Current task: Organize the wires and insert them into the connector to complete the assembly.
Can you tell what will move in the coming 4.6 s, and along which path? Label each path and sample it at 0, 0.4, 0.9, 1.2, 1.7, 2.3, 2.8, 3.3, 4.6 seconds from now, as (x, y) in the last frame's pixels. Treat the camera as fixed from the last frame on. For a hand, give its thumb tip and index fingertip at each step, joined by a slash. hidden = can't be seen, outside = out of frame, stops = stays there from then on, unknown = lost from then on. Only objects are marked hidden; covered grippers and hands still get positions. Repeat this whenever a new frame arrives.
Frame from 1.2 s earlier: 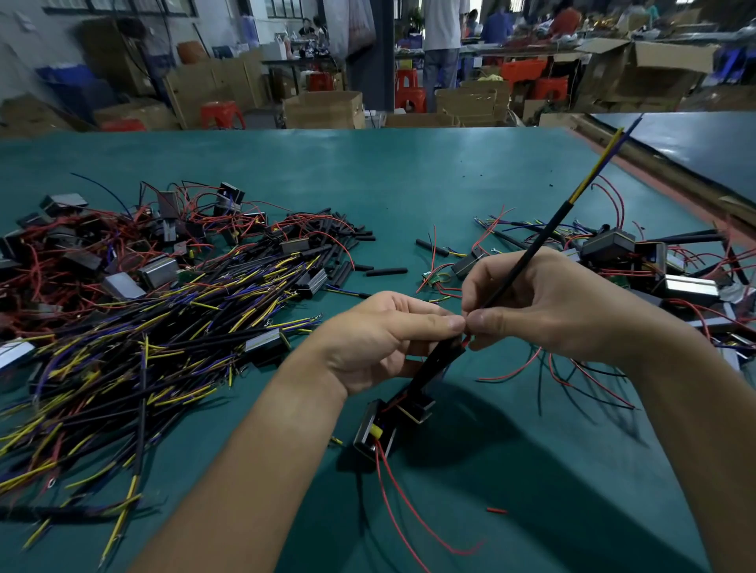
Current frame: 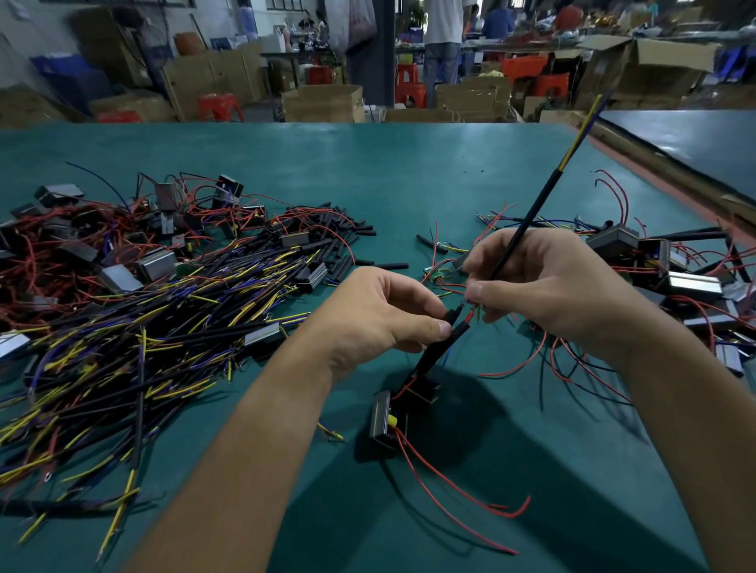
wire assembly with black sleeved cable, metal module and red leads: (458, 328) (454, 322) (454, 311) (451, 309) (410, 307) (410, 302) (425, 305) (439, 304) (601, 221)
left hand: (449, 334)/(448, 321) (458, 323)/(453, 309) (459, 303)/(463, 289) (462, 284)/(472, 268) (420, 260)/(427, 260) (408, 253)/(415, 253) (408, 254)/(415, 257) (419, 262)/(424, 265) (426, 266)/(430, 267)
right hand: (462, 292)/(469, 275) (461, 283)/(466, 273) (469, 261)/(469, 270) (468, 251)/(461, 264) (412, 321)/(419, 342) (409, 297)/(420, 327) (426, 295)/(436, 313) (432, 281)/(438, 298) (580, 223)/(597, 227)

